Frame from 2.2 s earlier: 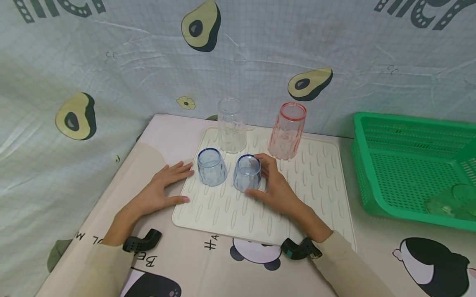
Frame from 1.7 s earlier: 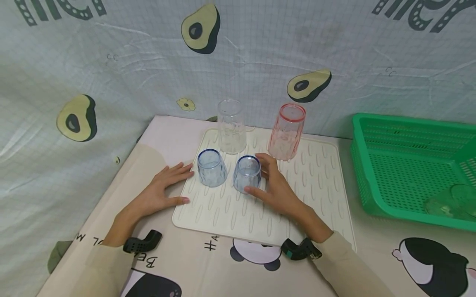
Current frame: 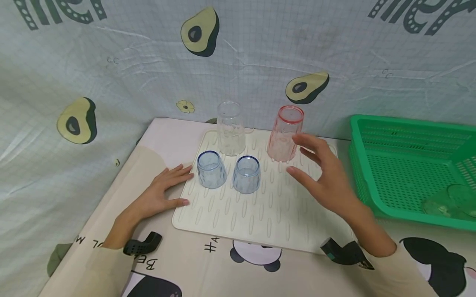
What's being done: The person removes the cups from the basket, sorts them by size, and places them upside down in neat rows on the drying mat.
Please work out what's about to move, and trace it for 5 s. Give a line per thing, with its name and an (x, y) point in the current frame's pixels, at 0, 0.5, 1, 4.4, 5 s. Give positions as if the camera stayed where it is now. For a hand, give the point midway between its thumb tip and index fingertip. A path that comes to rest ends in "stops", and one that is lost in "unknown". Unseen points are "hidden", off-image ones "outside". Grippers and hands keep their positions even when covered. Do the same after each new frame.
small green glass: (445, 203) (445, 203) (445, 203) (445, 203) (427, 197)
right hand: (290, 155) (332, 150) (373, 154) (432, 187) (427, 197)

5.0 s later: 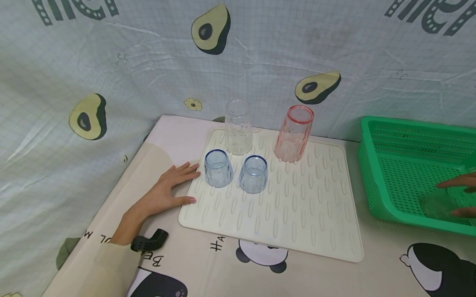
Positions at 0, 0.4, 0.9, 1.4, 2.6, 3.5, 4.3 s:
small green glass: (444, 203) (445, 192) hidden hidden (350, 168) (308, 178) (299, 183)
right hand: (439, 202) (443, 184) unknown

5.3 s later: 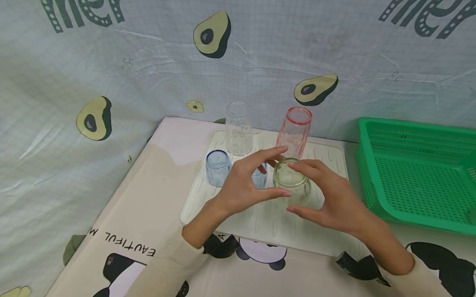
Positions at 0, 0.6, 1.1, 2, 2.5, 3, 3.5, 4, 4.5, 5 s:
small green glass: (292, 181) (292, 180) (292, 180) (309, 165) (310, 161) (300, 166) (294, 173) (289, 175) stops
left hand: (284, 172) (287, 173) (286, 174) (225, 187) (194, 185) (193, 190) stops
right hand: (288, 187) (288, 189) (292, 186) (308, 168) (307, 164) (298, 167) (292, 173) (288, 176) stops

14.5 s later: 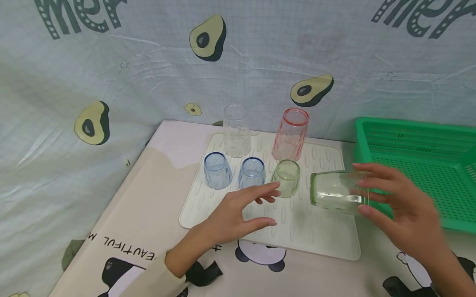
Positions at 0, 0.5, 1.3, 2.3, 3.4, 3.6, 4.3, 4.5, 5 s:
taller green glass: (339, 191) (312, 199) (311, 202) (310, 204) (318, 194) (324, 186) (339, 171) (333, 173) (327, 176)
left hand: (273, 205) (288, 201) (288, 198) (297, 192) (272, 195) (256, 195) (190, 189) (188, 189) (191, 199)
right hand: (357, 196) (325, 206) (322, 197) (308, 208) (318, 196) (323, 188) (338, 175) (333, 176) (327, 177)

